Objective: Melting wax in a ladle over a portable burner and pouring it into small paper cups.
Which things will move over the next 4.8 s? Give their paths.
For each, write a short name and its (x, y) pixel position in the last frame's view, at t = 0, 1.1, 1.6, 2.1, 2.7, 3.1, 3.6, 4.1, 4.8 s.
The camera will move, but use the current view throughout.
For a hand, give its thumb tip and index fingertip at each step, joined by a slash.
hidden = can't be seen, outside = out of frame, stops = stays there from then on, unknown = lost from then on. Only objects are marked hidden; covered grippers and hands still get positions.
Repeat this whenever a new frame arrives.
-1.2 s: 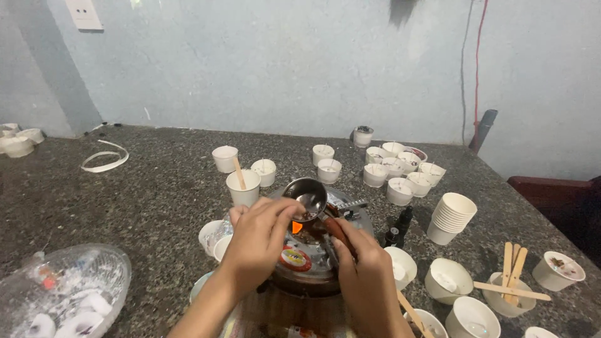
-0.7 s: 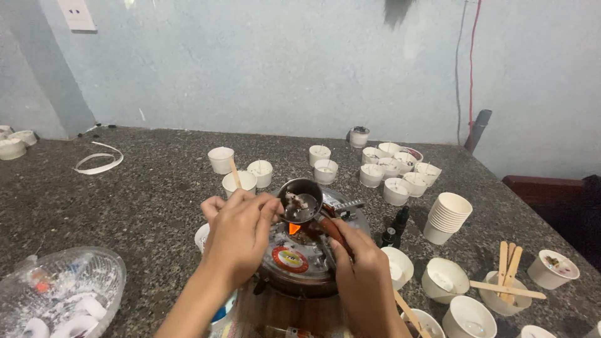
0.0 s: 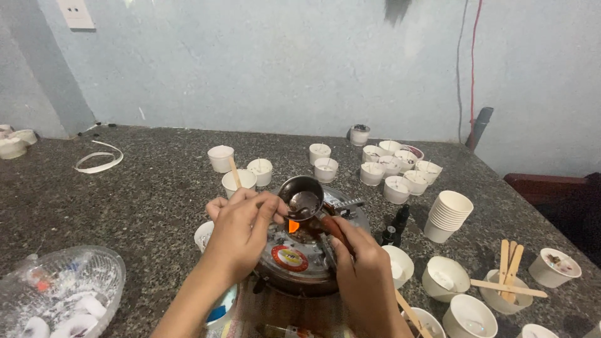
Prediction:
left hand: (275, 200)/(289, 217) (293, 223)/(299, 219) (282, 212)/(289, 225) (279, 210)/(285, 213) (279, 207)/(291, 210) (275, 205)/(287, 206) (271, 199)/(285, 205) (279, 211)/(286, 207) (279, 213)/(282, 215)

